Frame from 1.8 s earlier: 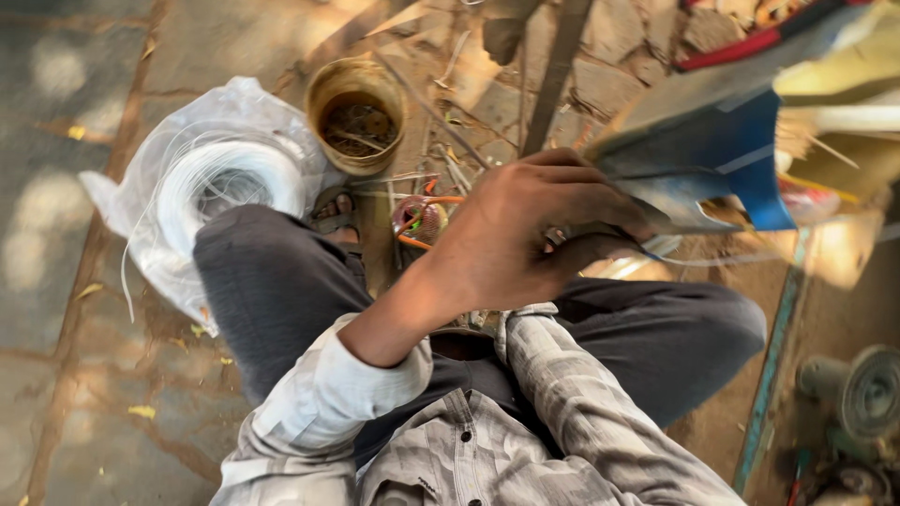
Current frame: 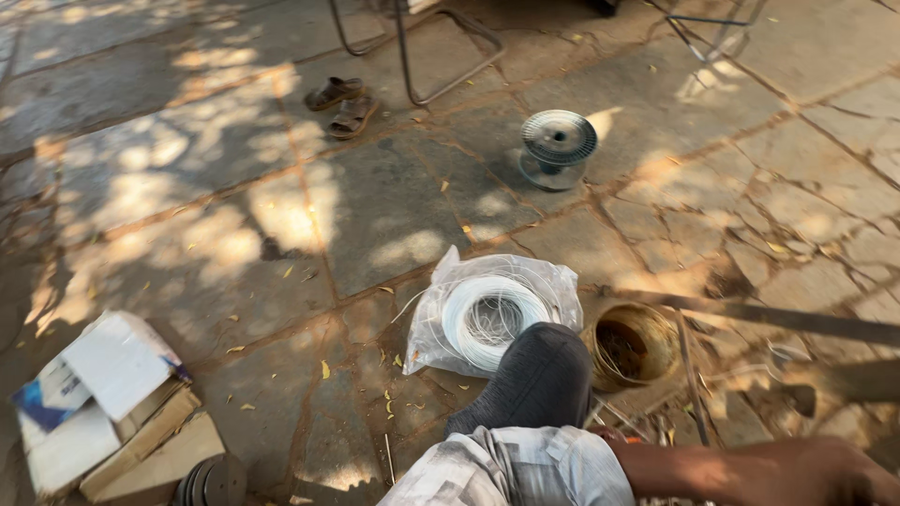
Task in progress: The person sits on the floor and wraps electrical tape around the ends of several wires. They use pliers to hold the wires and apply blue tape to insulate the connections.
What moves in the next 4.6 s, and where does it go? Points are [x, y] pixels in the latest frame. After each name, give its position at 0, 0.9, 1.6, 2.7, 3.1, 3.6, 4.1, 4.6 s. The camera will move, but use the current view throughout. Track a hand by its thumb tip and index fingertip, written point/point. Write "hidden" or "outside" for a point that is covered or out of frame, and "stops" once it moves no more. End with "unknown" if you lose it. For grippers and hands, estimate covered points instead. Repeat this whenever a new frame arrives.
yellow-handled wire stripper: hidden [660, 500] outside outside outside outside outside outside
orange cable with spliced wires: hidden outside outside [759, 502] [740, 493] [757, 499] [769, 504] [761, 494]
right hand: [613, 427]/[625, 447] [608, 504]/[609, 496] outside outside outside outside outside outside

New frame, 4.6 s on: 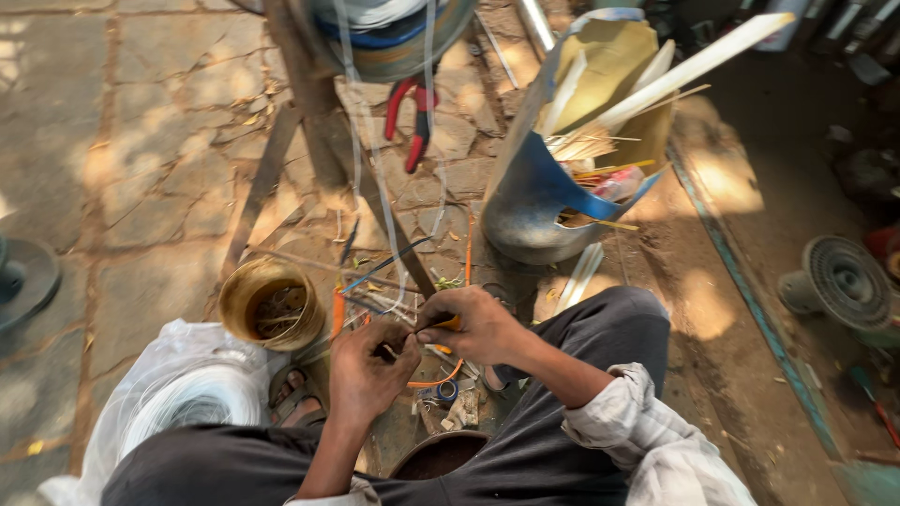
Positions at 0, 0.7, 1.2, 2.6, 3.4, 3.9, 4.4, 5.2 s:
yellow-handled wire stripper: [444, 323] [461, 320] [423, 366] stops
orange cable with spliced wires: [337, 309] [351, 302] [344, 302] [299, 341] [349, 306] [342, 303] [344, 300] [424, 427]
left hand: [413, 338]/[409, 334] [432, 328]/[432, 319] [410, 324]/[409, 318] [154, 406]/[191, 392] [414, 334]/[400, 328] [426, 325]/[420, 319] [415, 329]/[416, 334] [384, 323]/[384, 299]
right hand: [425, 341]/[425, 327] [449, 320]/[440, 307] [436, 318]/[429, 305] [382, 413]/[387, 403] [440, 327]/[447, 316] [450, 314]/[460, 306] [430, 335]/[422, 317] [439, 288]/[443, 278]

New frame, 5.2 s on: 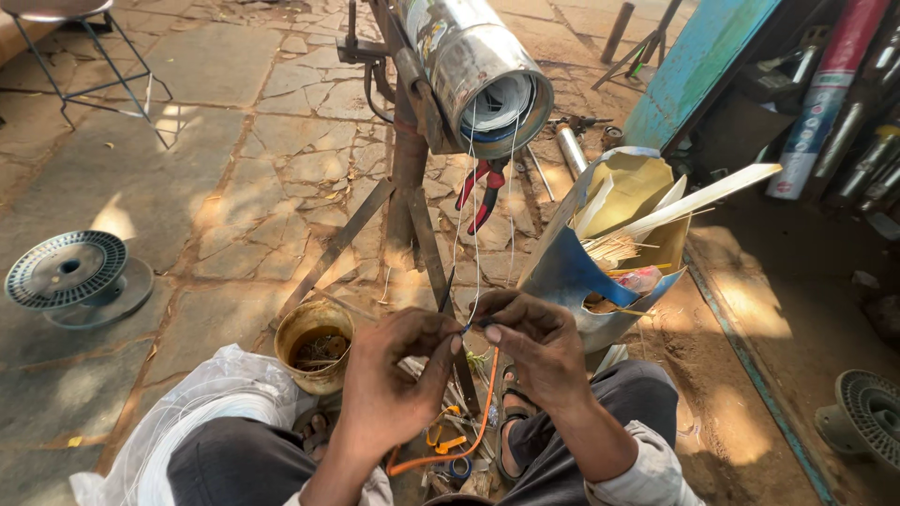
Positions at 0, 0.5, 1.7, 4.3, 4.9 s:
orange cable with spliced wires: [471, 443] [468, 428] [459, 436] [391, 458] [436, 420]
left hand: [455, 343]/[457, 324] [469, 349]/[464, 324] [458, 350]/[456, 330] [455, 312]/[458, 287] [452, 333]/[451, 313]
right hand: [494, 331]/[498, 323] [491, 342]/[486, 333] [499, 361]/[492, 347] unknown

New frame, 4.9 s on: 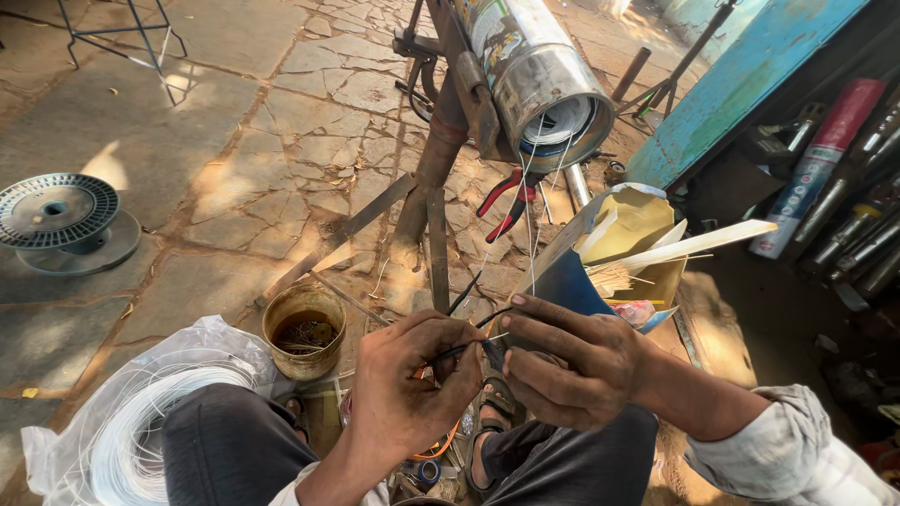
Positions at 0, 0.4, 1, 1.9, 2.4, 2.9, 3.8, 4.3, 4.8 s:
blue electrical tape roll: [427, 472] [427, 472] [427, 472] [427, 472] [427, 472] [427, 472] [427, 472] [422, 471] [436, 408]
orange cable with spliced wires: [447, 443] [474, 408] [469, 415] [484, 399] [486, 406] [488, 411] [458, 401] [406, 330] [412, 337]
left hand: [475, 354]/[476, 332] [470, 338]/[476, 316] [481, 345]/[481, 334] [474, 344]/[479, 329] [498, 356]/[503, 348] [495, 351]/[501, 346] [470, 357]/[481, 342] [403, 304]/[399, 288] [353, 297]/[357, 299]
right hand: [515, 382]/[516, 366] [504, 297]/[498, 286] [498, 356]/[488, 343] [521, 336]/[482, 311] [532, 372]/[520, 354] [777, 209]/[741, 215] [439, 398]/[444, 392] [416, 476]/[425, 471] [442, 433]/[442, 423]

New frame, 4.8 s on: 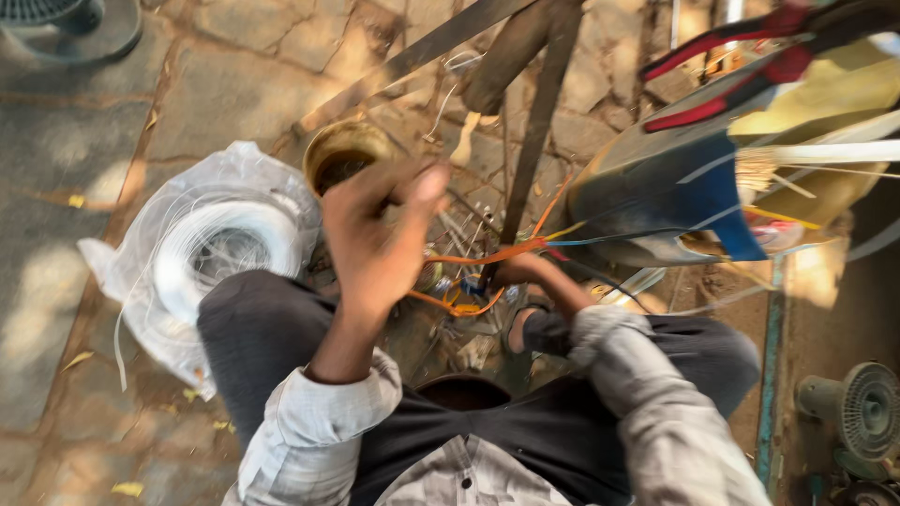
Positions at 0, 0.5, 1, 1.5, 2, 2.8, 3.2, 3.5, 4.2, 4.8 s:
blue electrical tape roll: [488, 278] hidden hidden hidden hidden hidden hidden outside outside hidden
orange cable with spliced wires: [509, 252] [475, 234] [464, 235] [468, 228] [470, 221] [570, 393] [628, 341] [634, 340] [680, 370] [695, 413]
left hand: [432, 180]/[436, 179] [539, 261]/[538, 239] [537, 278]/[534, 262] [539, 275]/[535, 256] [551, 283]/[549, 263] [580, 264]/[578, 227] [635, 272]/[610, 272] [638, 280]/[639, 303] [622, 283]/[654, 265] [654, 290]/[710, 266]
right hand: [487, 296]/[487, 285] [542, 279]/[543, 255] [555, 271]/[558, 254] [600, 236]/[599, 218] [571, 247]/[578, 237] [778, 361]/[678, 218] outside outside/[870, 213] outside [702, 229]/[821, 132]

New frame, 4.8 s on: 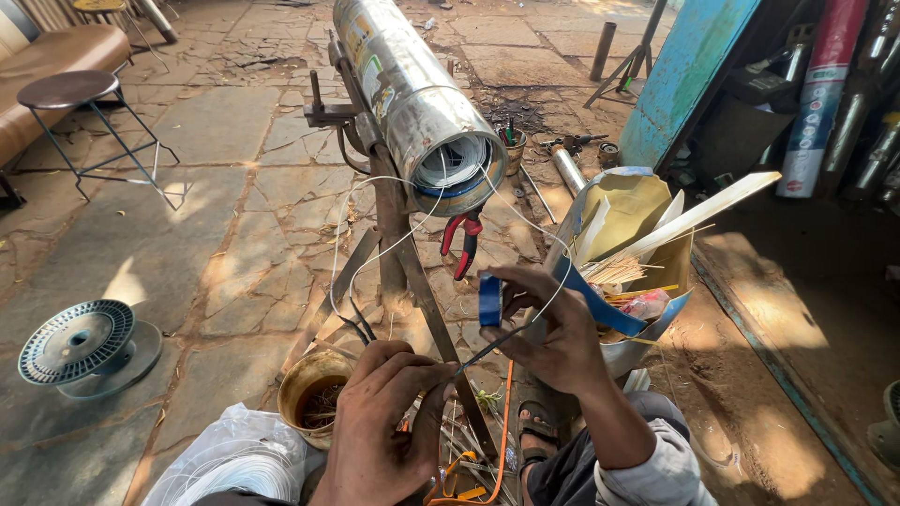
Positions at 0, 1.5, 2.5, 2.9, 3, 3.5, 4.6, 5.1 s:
blue electrical tape roll: [491, 301] [494, 385] [491, 432] [473, 403] [488, 432] [482, 423] [497, 409] [470, 401]
orange cable with spliced wires: [499, 464] [469, 479] [453, 479] [433, 480] [434, 482] outside outside outside
left hand: [440, 389]/[447, 361] [474, 422]/[477, 399] [446, 427]/[460, 394] [428, 410]/[441, 385] [428, 414]/[443, 387] [441, 404]/[450, 386] [441, 398]/[455, 374] [437, 394]/[445, 373]
right hand: [486, 340]/[496, 269] [500, 442]/[469, 345] [512, 440]/[530, 393] [524, 418]/[471, 358] [536, 426]/[485, 374] [521, 408]/[484, 369] [537, 410]/[471, 357] [505, 404]/[450, 352]

